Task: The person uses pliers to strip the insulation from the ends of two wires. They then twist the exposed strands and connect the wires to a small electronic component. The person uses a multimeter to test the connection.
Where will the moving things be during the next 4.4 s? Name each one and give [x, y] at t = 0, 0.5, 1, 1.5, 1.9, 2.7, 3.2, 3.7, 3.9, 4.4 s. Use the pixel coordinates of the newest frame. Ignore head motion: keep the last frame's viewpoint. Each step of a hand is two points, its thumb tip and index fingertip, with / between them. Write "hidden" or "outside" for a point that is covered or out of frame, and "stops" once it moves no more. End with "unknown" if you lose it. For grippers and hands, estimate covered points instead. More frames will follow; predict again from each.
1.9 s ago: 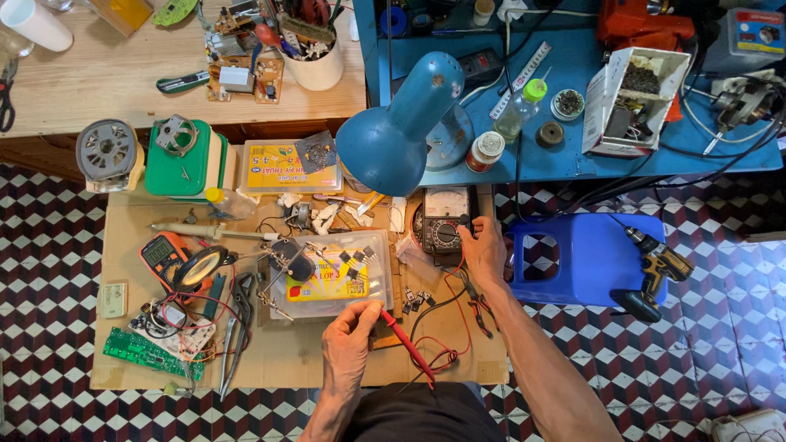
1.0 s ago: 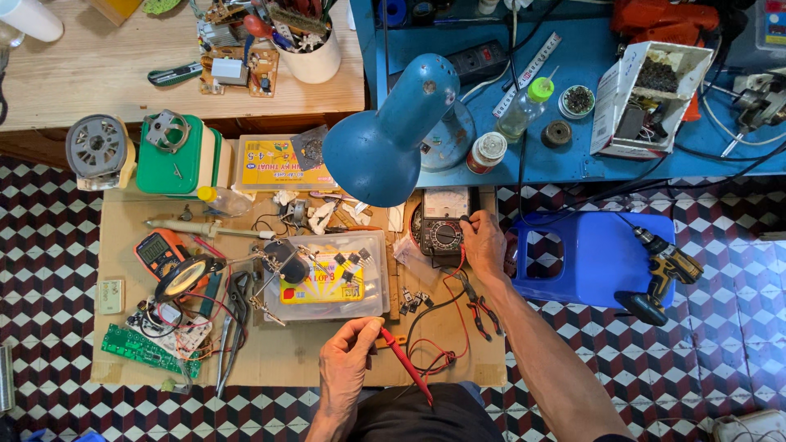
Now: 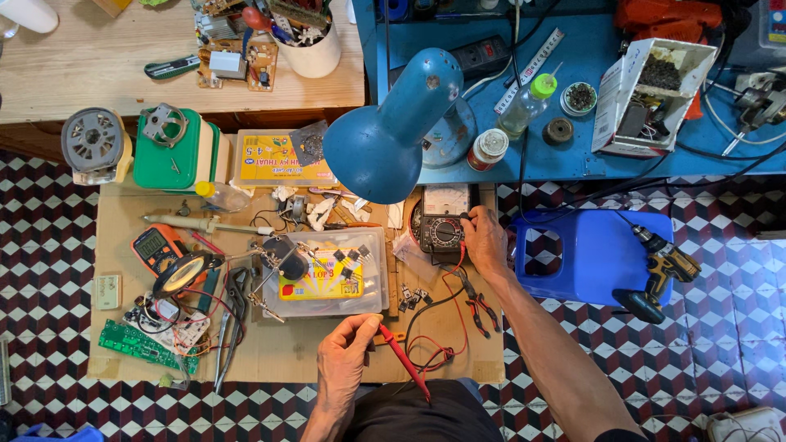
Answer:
red multimeter test probe: [403, 357] [403, 357] [404, 352] [428, 315] [433, 293] [410, 341] stops
black multimeter test probe: hidden hidden hidden hidden [354, 350] [342, 329] stops
red and black needle-nose pliers: [479, 307] [479, 307] [479, 307] [479, 307] [479, 307] [479, 307] [477, 308] [400, 294] [396, 293] [394, 281]
small black component with metal legs: hidden hidden hidden hidden hidden [389, 295] [339, 291] [359, 246] [368, 248] [369, 248]
left hand: [373, 321]/[380, 320] [374, 322]/[381, 321] [376, 319]/[383, 321] [369, 328]/[374, 327] [348, 332]/[350, 330] [377, 298]/[389, 291] [332, 309]/[338, 291] [344, 252]/[354, 242] [351, 253]/[361, 243] [358, 253]/[369, 242]
right hand: [461, 222]/[473, 214] [462, 222]/[473, 216] [467, 226]/[480, 213] [427, 324]/[426, 325] [437, 296]/[442, 294] [430, 307]/[437, 289] [472, 303]/[480, 293] [401, 302]/[405, 291] [398, 303]/[401, 285] [393, 287]/[400, 289]

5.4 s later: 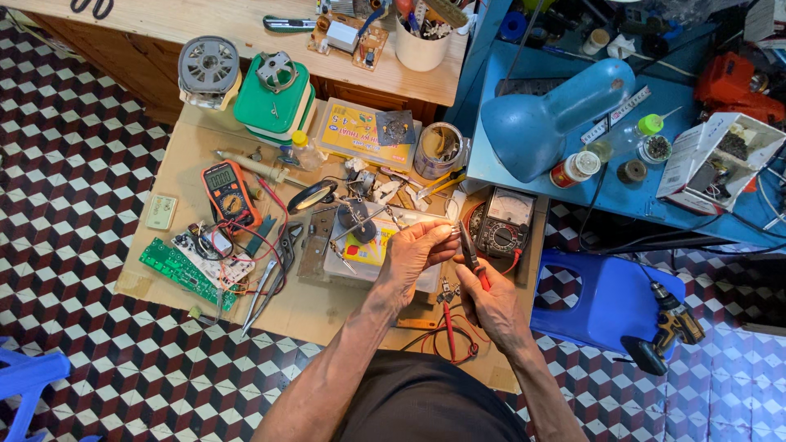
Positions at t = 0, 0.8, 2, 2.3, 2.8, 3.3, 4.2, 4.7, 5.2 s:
red and black needle-nose pliers: [474, 264] [476, 272] [456, 277] [463, 279] [465, 281] [463, 285] [470, 291] [454, 282] [455, 280]
small black component with metal legs: [453, 230] [452, 224] [437, 229] [436, 230] [439, 254] [435, 259] [432, 240] stops
left hand: [445, 228]/[452, 226] [440, 228]/[446, 217] [430, 223]/[434, 219] [429, 226]/[435, 223] [444, 239]/[448, 243] [446, 246]/[450, 248] [428, 227]/[431, 234] stops
right hand: [463, 270]/[455, 267] [472, 275]/[459, 273] [454, 284]/[441, 289] [455, 286]/[451, 291] [469, 297]/[461, 293] [464, 301]/[464, 298] [463, 294]/[451, 303] [449, 288]/[434, 297] [452, 286]/[436, 298]

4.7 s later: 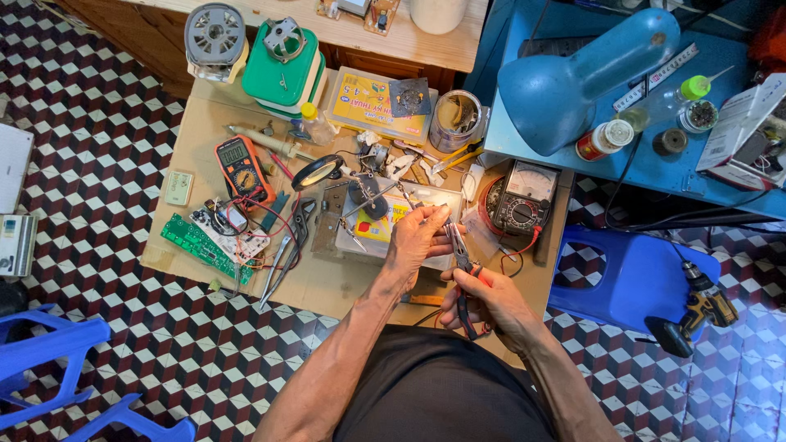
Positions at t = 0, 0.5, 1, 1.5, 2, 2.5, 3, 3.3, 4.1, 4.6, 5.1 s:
right hand: [461, 272]/[446, 281] [464, 271]/[448, 282] [469, 274]/[457, 288] [469, 276]/[451, 283] [470, 271]/[453, 280] [465, 268]/[458, 278] [466, 268]/[458, 280] [461, 270]/[458, 285] [463, 273]/[461, 272] [464, 275]/[461, 275] [472, 279]/[471, 274]

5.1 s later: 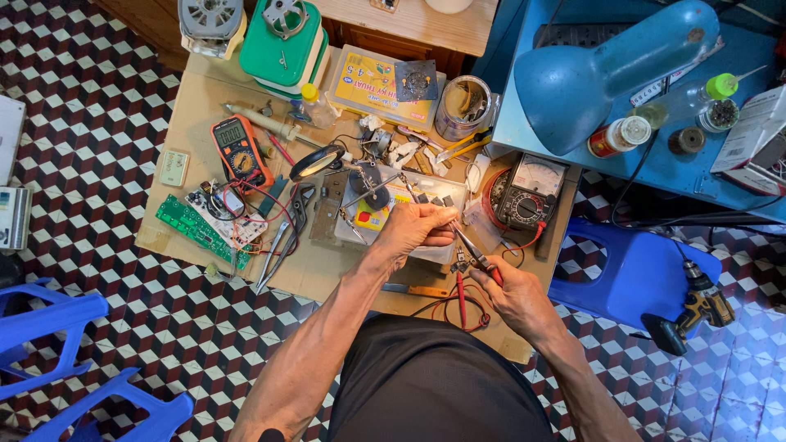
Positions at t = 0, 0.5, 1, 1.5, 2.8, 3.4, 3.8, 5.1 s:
small black component with metal legs: [454, 221] [461, 218] [458, 219] [458, 220] [466, 212] [467, 215] [466, 215] [472, 204]
left hand: [451, 211]/[454, 221] [455, 211]/[459, 217] [451, 210]/[459, 212] [451, 210]/[461, 214] [460, 205]/[470, 203] [456, 204]/[465, 210] [457, 205]/[464, 215] [456, 203]/[455, 201]
right hand: [477, 276]/[475, 270] [476, 275]/[474, 273] [478, 275]/[480, 271] [474, 274]/[475, 271] [481, 267]/[464, 280] [475, 272]/[471, 276] [475, 268]/[473, 265] [478, 256]/[478, 255]

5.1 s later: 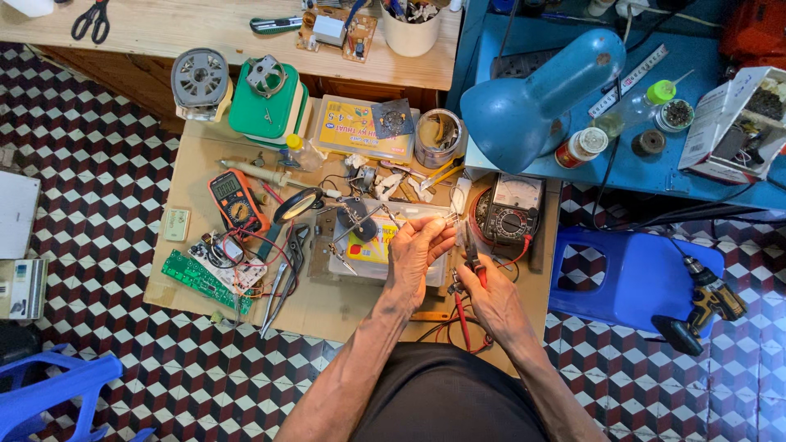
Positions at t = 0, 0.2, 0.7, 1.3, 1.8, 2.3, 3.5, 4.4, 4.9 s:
left hand: [437, 221]/[437, 219] [436, 224]/[436, 221] [437, 226]/[438, 225] [443, 226]/[442, 227] [447, 226]/[451, 232] [446, 227]/[448, 220] [447, 231]/[450, 226] [435, 213]/[442, 207] [435, 213]/[445, 206]
right hand: [465, 269]/[466, 268] [458, 262]/[460, 261] [463, 264]/[468, 262] [464, 263]/[470, 265] [471, 268]/[474, 258] [465, 264]/[462, 261] [467, 261]/[472, 267] [464, 269]/[458, 269] [459, 267]/[448, 278]

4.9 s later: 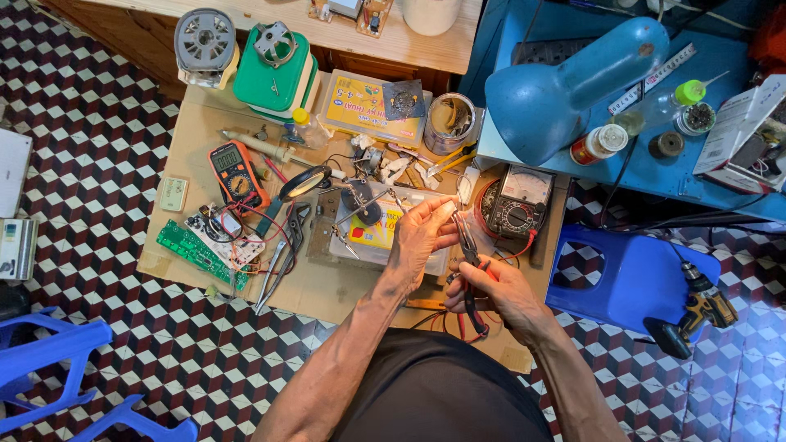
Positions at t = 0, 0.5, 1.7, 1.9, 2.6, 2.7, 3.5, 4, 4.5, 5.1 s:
red and black needle-nose pliers: [472, 264] [469, 264] [470, 264] [471, 266] [497, 271] [493, 271] [462, 265] [465, 264] [466, 265] [475, 269]
right hand: [467, 263]/[454, 273] [466, 263]/[453, 273] [466, 267]/[460, 281] [467, 268]/[462, 284] [491, 274]/[481, 283] [486, 273]/[476, 279] [459, 267]/[450, 280] [463, 266]/[452, 280] [463, 266]/[453, 280] [471, 273]/[463, 287]

